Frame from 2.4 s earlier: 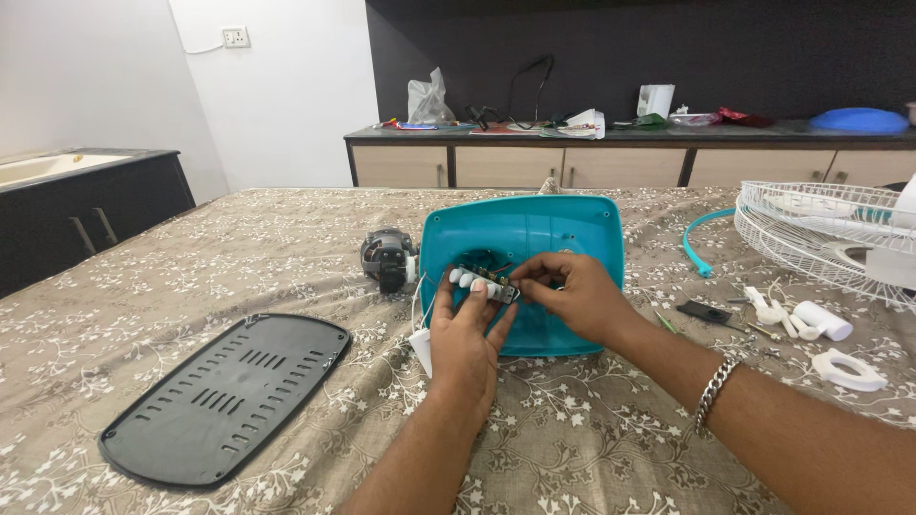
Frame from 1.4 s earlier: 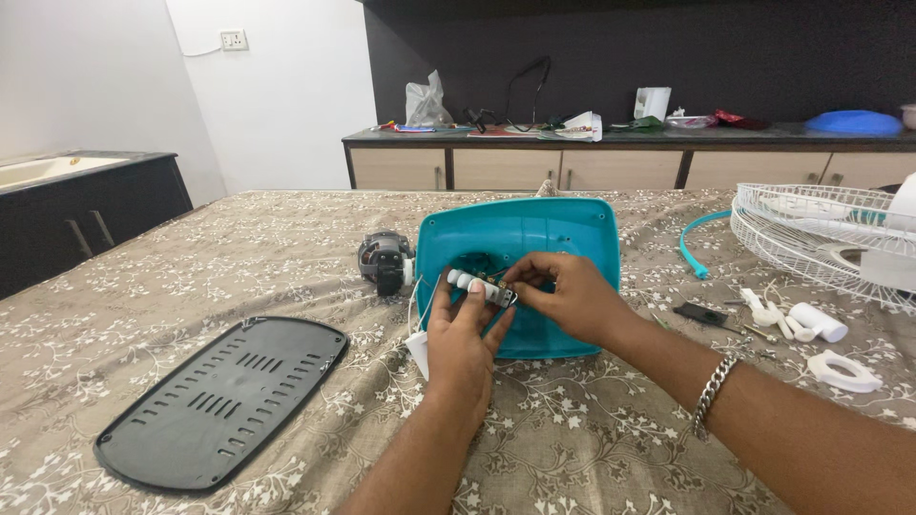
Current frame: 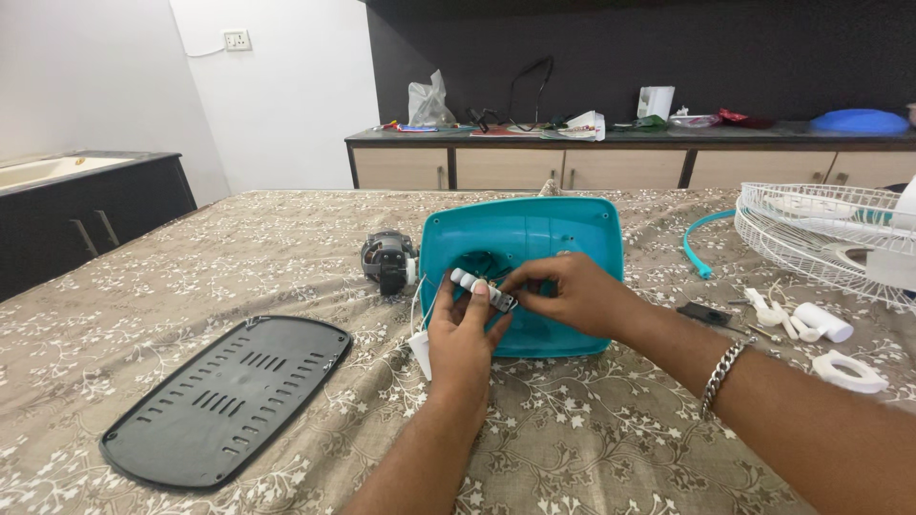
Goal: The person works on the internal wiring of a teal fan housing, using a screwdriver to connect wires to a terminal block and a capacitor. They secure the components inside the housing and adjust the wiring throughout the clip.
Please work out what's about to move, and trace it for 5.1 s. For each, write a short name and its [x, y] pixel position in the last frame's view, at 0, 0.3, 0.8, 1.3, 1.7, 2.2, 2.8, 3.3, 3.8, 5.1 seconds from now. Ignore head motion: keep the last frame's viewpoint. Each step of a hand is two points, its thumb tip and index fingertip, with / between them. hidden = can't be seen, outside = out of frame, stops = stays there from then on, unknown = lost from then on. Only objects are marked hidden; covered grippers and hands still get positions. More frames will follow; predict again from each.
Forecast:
black switch block with white buttons: [484, 289] [485, 290] [484, 290] [490, 313] [488, 326] [485, 344] stops
thin red wire: [505, 288] [506, 290] [508, 290] [513, 284] [511, 287] [515, 283] [498, 284] [500, 277] [493, 286] [514, 270]
left hand: [479, 287]/[460, 269] [480, 287]/[468, 271] [474, 291]/[452, 273] [507, 327]/[478, 288] [521, 301]/[495, 264] [508, 283]/[511, 283] [488, 275]/[478, 281] [489, 271]/[484, 283] [486, 287]/[487, 284] [474, 353]/[476, 313]
right hand: [517, 301]/[503, 292] [519, 304]/[510, 292] [516, 296]/[516, 275] [528, 288]/[536, 276] [530, 285]/[548, 277] [527, 285]/[541, 274] [504, 291]/[502, 279] [508, 286]/[504, 279] [506, 292]/[500, 284] [522, 276]/[523, 270]

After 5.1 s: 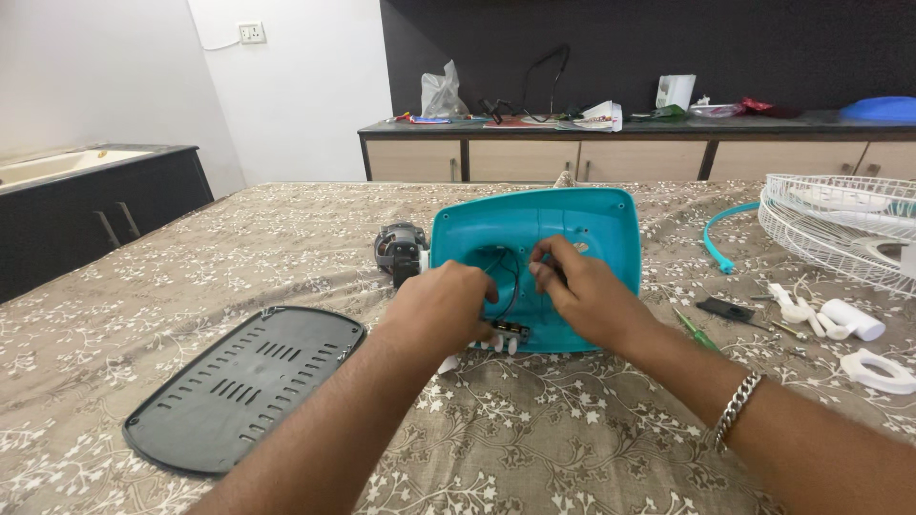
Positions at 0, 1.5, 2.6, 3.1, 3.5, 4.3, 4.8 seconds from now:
black switch block with white buttons: [502, 335] [502, 268] stops
left hand: [486, 347]/[488, 306] [476, 247]/[460, 233] [477, 239]/[481, 239] [478, 240]/[479, 240] [479, 241]/[478, 242] [491, 250]/[487, 244] [484, 247]/[483, 243]
right hand: [535, 270]/[536, 264] [534, 274]/[529, 271] [535, 276]/[527, 269] [531, 277]/[525, 272] [532, 276]/[524, 271] stops

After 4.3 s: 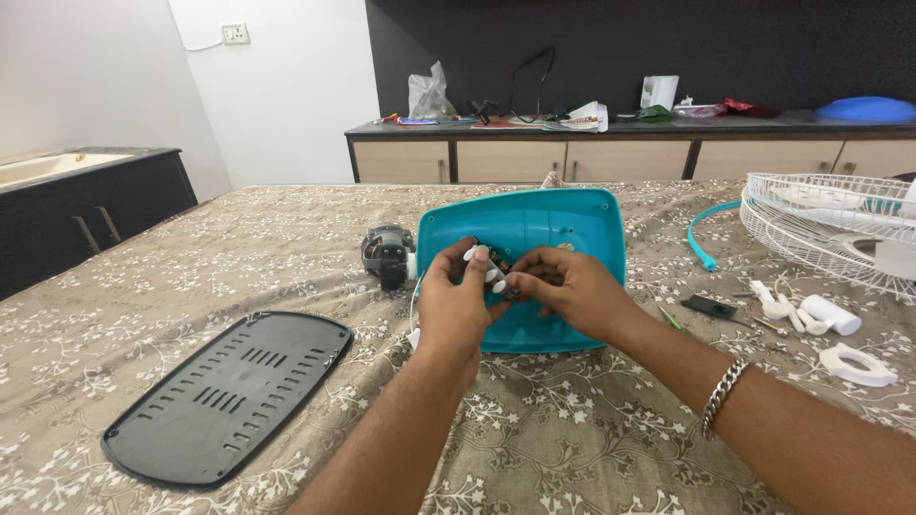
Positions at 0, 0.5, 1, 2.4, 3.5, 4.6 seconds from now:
right hand: [518, 279]/[514, 276] [521, 278]/[507, 274] [522, 284]/[509, 280] [516, 281]/[505, 279] [528, 259]/[513, 271] [519, 268]/[535, 267]

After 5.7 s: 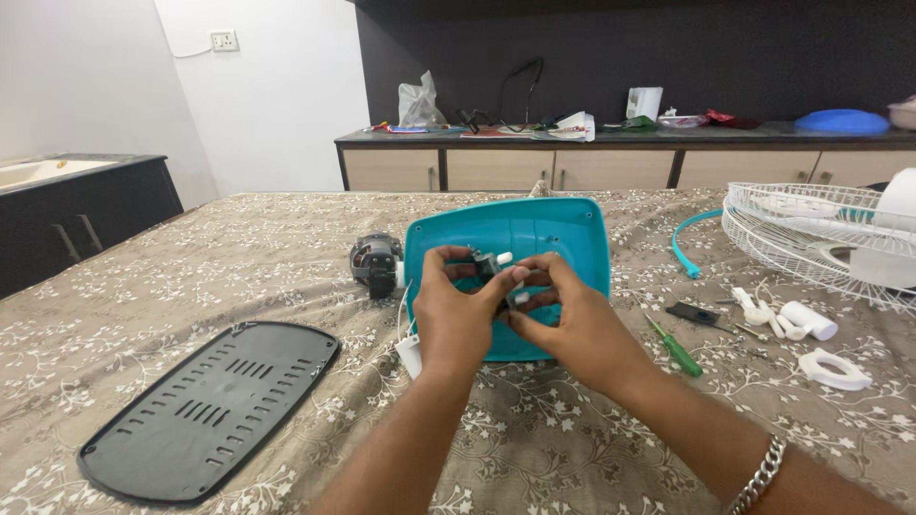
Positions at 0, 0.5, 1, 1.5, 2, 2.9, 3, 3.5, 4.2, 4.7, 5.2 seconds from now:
black switch block with white buttons: [499, 279] [549, 281] [554, 280] [559, 286] [561, 279] [563, 277] [563, 277] [564, 272] stops
left hand: [517, 273]/[469, 262] [538, 282]/[525, 242] [547, 279]/[551, 258] [513, 236]/[521, 214] [455, 208]/[476, 196] [452, 220]/[478, 203] [453, 220]/[479, 202] [447, 224]/[475, 203] [551, 337]/[562, 289] [555, 346]/[568, 286] [554, 349]/[569, 288]
right hand: [507, 318]/[519, 272] [547, 303]/[567, 269] [558, 294]/[568, 272] [543, 290]/[569, 280] [550, 279]/[568, 266] [557, 284]/[575, 265] [556, 282]/[575, 262] [557, 297]/[574, 290] [627, 267]/[623, 262] [762, 346]/[755, 338] [765, 354]/[771, 356]

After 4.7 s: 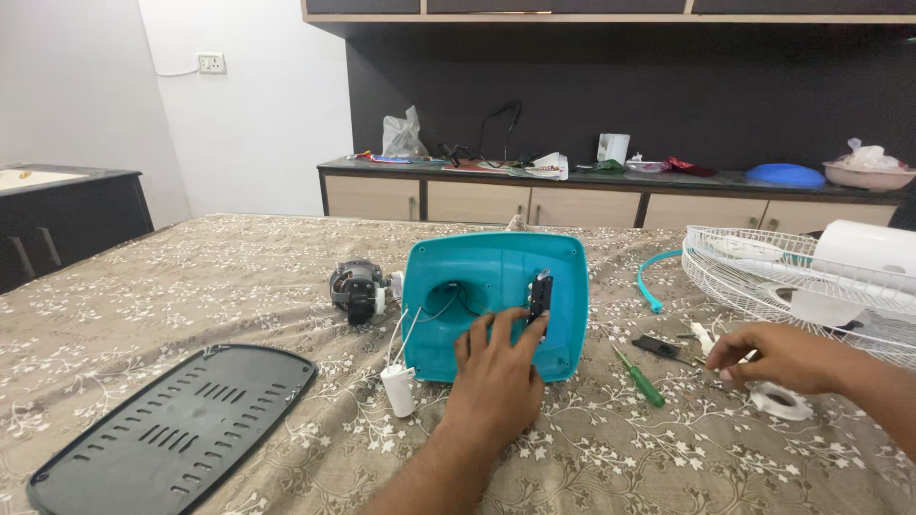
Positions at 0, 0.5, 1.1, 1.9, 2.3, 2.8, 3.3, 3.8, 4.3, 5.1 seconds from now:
small metal screw: hidden hidden hidden hidden [703, 380] [691, 346] [594, 330] [529, 339] [529, 340] hidden
left hand: [528, 374]/[542, 316] [528, 377]/[543, 318] [529, 376]/[545, 318] [528, 379]/[543, 319] [528, 376]/[540, 318] [517, 345]/[529, 290] [517, 334]/[545, 270] [525, 345]/[527, 268] [520, 344]/[517, 282] [521, 345]/[517, 283]
right hand: [720, 379]/[713, 371] [722, 386]/[727, 388] [709, 380]/[705, 375] [713, 375]/[714, 369] [704, 384]/[710, 380] [696, 349]/[703, 353] [599, 334]/[593, 354] [533, 341]/[569, 354] [535, 343]/[568, 347] [537, 347]/[568, 340]

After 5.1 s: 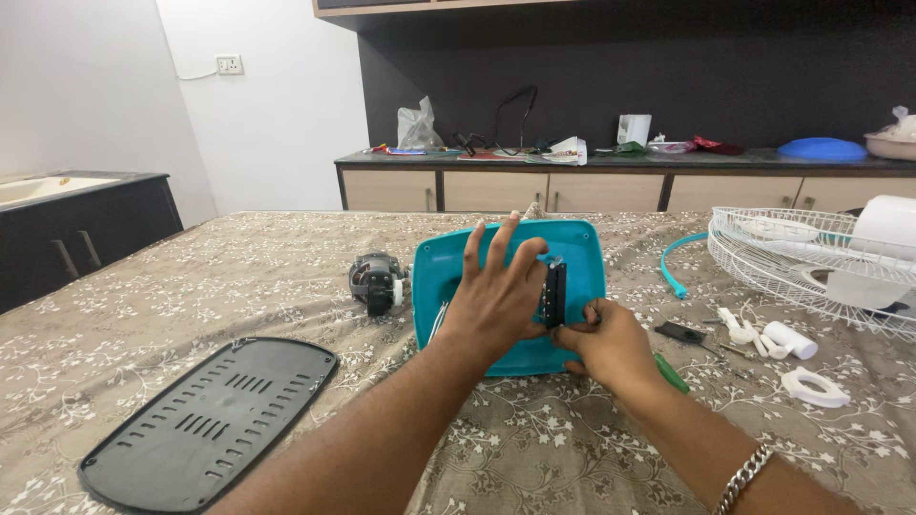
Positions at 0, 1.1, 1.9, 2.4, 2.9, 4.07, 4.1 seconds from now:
white cylindrical capacitor: [427, 384] [427, 384] [427, 384] [427, 384] [456, 360] [517, 295] [517, 294]
small metal screw: hidden [561, 312] [573, 310] [558, 319] [544, 331] [534, 329] [533, 323]
left hand: [539, 333]/[534, 270] [541, 340]/[555, 251] [563, 315]/[552, 225] [437, 327]/[386, 308] [465, 359]/[443, 341] [510, 289]/[490, 293] [510, 288]/[490, 293]
right hand: [556, 335]/[588, 326] [578, 317]/[566, 310] [583, 315]/[579, 312] [566, 326]/[563, 320] [548, 336]/[545, 331] [546, 333]/[536, 326] [546, 329]/[536, 322]

